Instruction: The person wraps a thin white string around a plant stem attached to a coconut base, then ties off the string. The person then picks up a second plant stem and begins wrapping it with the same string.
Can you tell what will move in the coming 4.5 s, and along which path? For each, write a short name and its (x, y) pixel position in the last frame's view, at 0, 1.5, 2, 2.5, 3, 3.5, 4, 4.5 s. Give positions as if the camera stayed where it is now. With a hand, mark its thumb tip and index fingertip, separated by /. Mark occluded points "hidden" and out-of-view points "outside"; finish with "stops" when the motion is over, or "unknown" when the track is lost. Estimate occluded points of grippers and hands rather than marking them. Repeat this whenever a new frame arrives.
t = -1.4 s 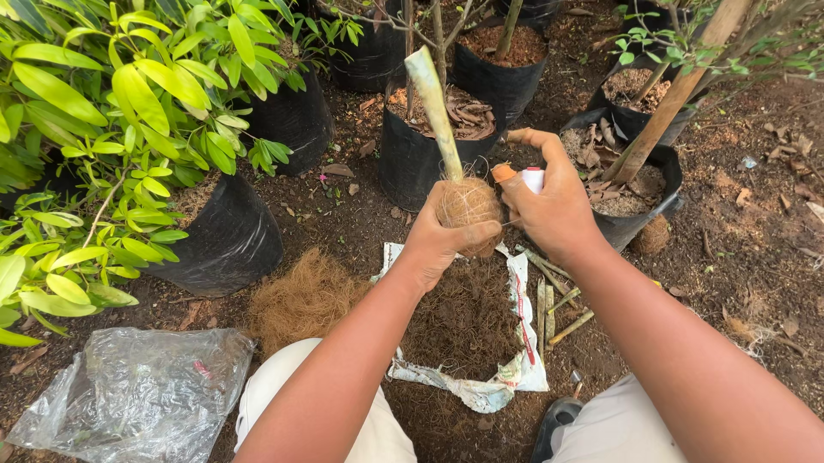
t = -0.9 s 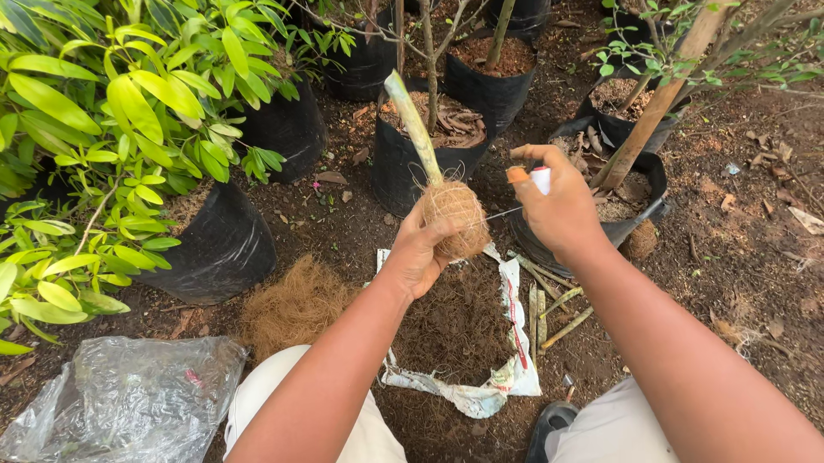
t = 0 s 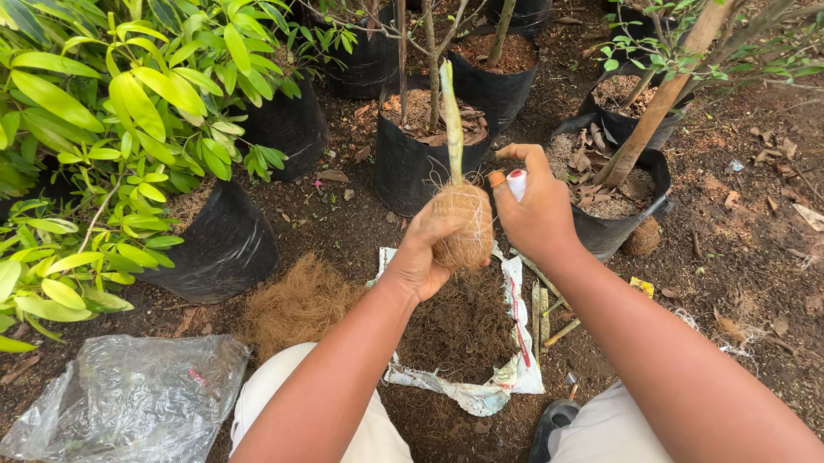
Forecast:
plant stem with coconut fiber ball: (461, 219) (454, 217) (452, 218) (445, 212) (436, 210) (432, 195) (409, 184) (429, 199)
spool of thin white string: (516, 184) (507, 189) (540, 194) (515, 220) (493, 241) (475, 259) (497, 222) (497, 218)
left hand: (459, 220)/(470, 192) (462, 226)/(460, 186) (441, 224)/(460, 191) (422, 211)/(462, 182) (411, 206)/(451, 180) (405, 183)/(423, 167) (409, 175)/(405, 168) (449, 187)/(427, 182)
right hand: (491, 177)/(506, 155) (477, 176)/(491, 164) (526, 154)/(522, 153) (508, 176)/(507, 178) (467, 210)/(465, 209) (471, 215)/(468, 223) (474, 205)/(481, 195) (465, 208)/(473, 182)

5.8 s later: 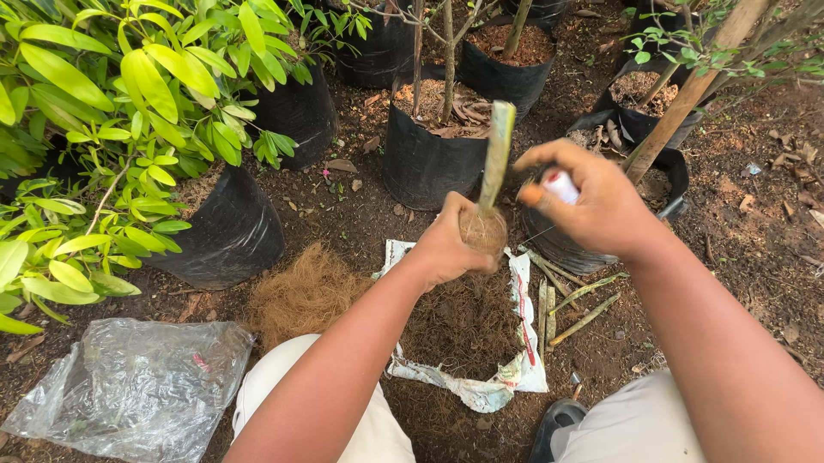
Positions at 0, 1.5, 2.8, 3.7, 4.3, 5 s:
plant stem with coconut fiber ball: (482, 229) (506, 251) (444, 188) (455, 198) (473, 219) (493, 247)
spool of thin white string: (559, 186) (537, 178) (485, 240) (470, 256) (546, 189) (574, 175)
left hand: (491, 267)/(474, 214) (499, 299)/(527, 224) (423, 170)/(437, 171) (441, 169)/(448, 177) (467, 186)/(472, 198) (489, 216)/(504, 214)
right hand: (521, 196)/(522, 164) (511, 171)/(524, 147) (467, 225)/(473, 222) (449, 252)/(466, 222) (514, 179)/(542, 149) (542, 157)/(558, 139)

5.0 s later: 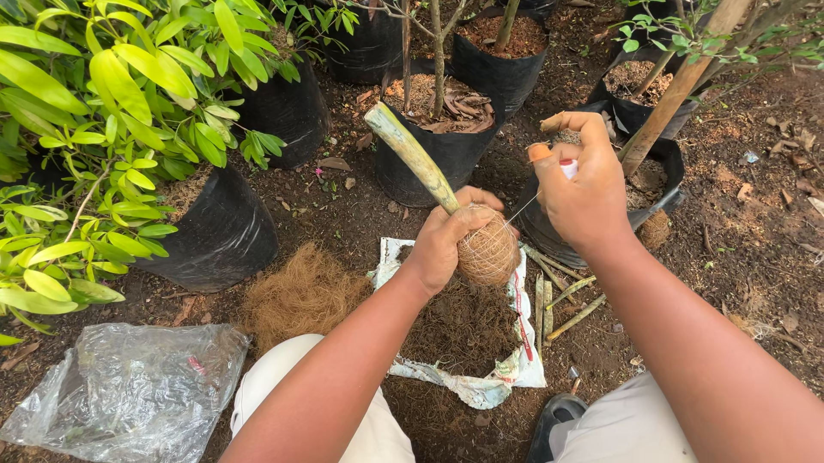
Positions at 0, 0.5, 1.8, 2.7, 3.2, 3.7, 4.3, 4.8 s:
plant stem with coconut fiber ball: (485, 243) (498, 254) (424, 172) (437, 170) (454, 191) (458, 223) (454, 220) (465, 230)
spool of thin white string: (566, 168) (513, 193) (474, 239) (476, 246) (508, 209) (553, 168) (556, 158) (512, 173)
left hand: (480, 212)/(497, 209) (483, 216)/(513, 207) (386, 160)/(412, 157) (415, 158)/(437, 160) (465, 185)/(444, 182) (457, 214)/(456, 183) (448, 218)/(458, 175) (454, 229)/(480, 196)
right hand: (533, 150)/(550, 132) (486, 198)/(484, 181) (465, 202)/(459, 214) (458, 226)/(464, 249) (477, 206)/(485, 221) (521, 158)/(526, 152) (522, 146)/(539, 139) (480, 166)/(500, 158)

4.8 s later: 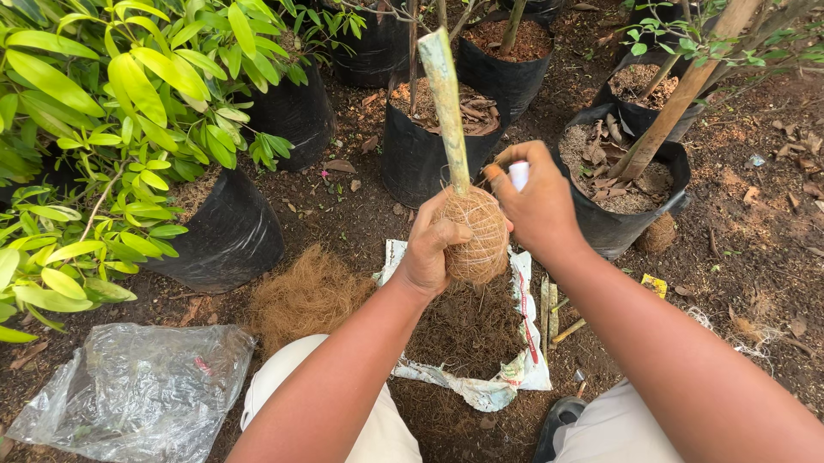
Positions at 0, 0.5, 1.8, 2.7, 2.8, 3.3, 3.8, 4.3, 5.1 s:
plant stem with coconut fiber ball: (471, 231) (482, 208) (405, 172) (416, 183) (420, 186) (433, 191) (467, 214) (481, 226) (470, 231)
spool of thin white string: (518, 175) hidden (490, 192) (487, 221) (490, 219) (505, 212) (540, 179) (529, 189) hidden
left hand: (461, 230)/(486, 198) (449, 184)/(481, 176) (356, 177)/(398, 166) (401, 159)/(418, 169) (407, 160)/(425, 170) (424, 165)/(430, 181) (482, 202)/(453, 185) (486, 219)/(478, 196) (445, 204)/(495, 203)
right hand: (486, 169)/(506, 161) (494, 181)/(477, 179) (484, 181)/(475, 161) (454, 223)/(454, 191) (459, 222)/(456, 189) (471, 214)/(474, 178) (505, 177)/(514, 134) (497, 189)/(497, 163) (506, 171)/(495, 174)

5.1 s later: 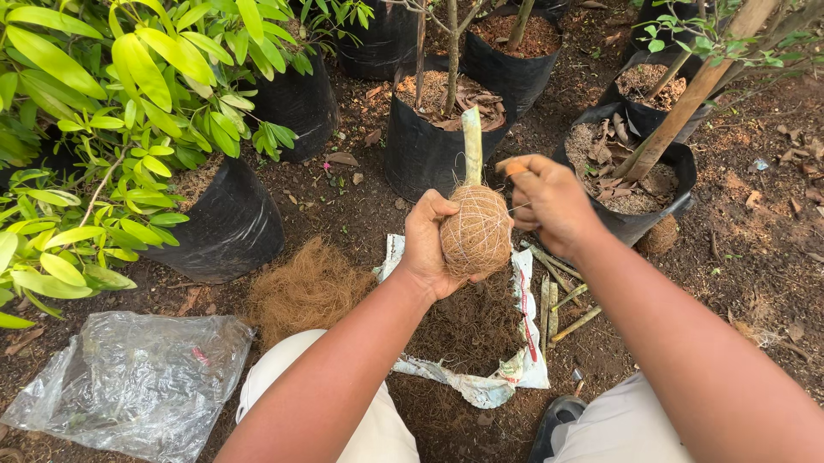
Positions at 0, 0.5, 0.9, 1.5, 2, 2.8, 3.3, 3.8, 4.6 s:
plant stem with coconut fiber ball: (475, 228) (460, 184) (420, 172) (439, 175) (474, 222) (497, 247) (500, 240) (453, 186) (418, 178)
spool of thin white string: hidden hidden (486, 215) (470, 243) (541, 180) (594, 148) (554, 168) (519, 185) (476, 237)
left hand: (451, 199)/(501, 200) (413, 163)/(460, 159) (373, 165)/(400, 163) (451, 170)/(434, 145) (476, 177)/(481, 204) (489, 193)/(489, 228) (490, 185)/(509, 204) (434, 157)/(454, 153) (387, 152)/(411, 151)
right hand: (512, 168)/(501, 171) (480, 197)/(469, 196) (465, 205)/(472, 199) (443, 236)/(459, 201) (508, 175)/(531, 143) (572, 133)/(589, 126) (497, 189)/(504, 183) (515, 160)/(506, 161) (449, 252)/(465, 253)

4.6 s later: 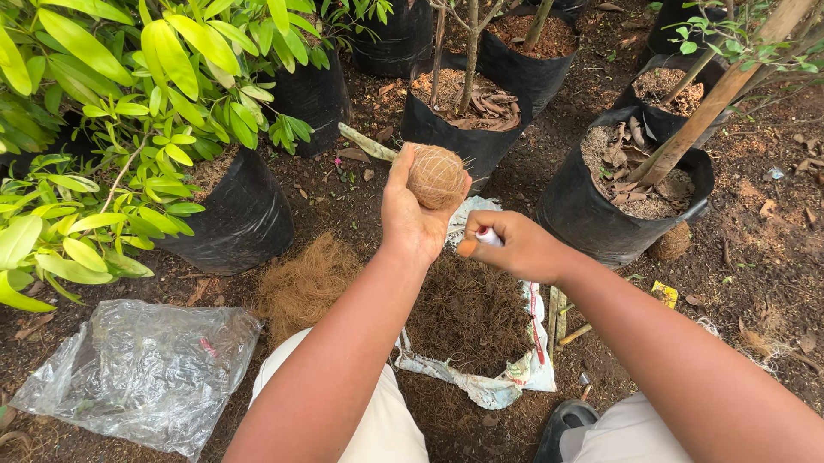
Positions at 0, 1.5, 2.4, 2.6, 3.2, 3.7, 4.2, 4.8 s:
plant stem with coconut fiber ball: (433, 176) (494, 212) (479, 226) (474, 231) (525, 269) (512, 228) (457, 182) (443, 179)
spool of thin white string: (489, 237) (541, 188) (548, 220) (563, 210) (572, 169) (556, 173) (530, 193) (505, 218)
left hand: (402, 148)/(426, 149) (507, 202)/(492, 189) (468, 253)/(471, 207) (453, 250)/(475, 210) (521, 297)/(542, 237) (528, 264)/(526, 205) (455, 169)/(446, 153) (435, 156)/(432, 152)
right hand: (461, 251)/(477, 253) (512, 187)/(521, 166) (512, 231)/(512, 208) (524, 224)/(528, 196) (544, 168)/(553, 153) (527, 165)/(547, 155) (514, 183)/(514, 180) (474, 221)/(484, 187)

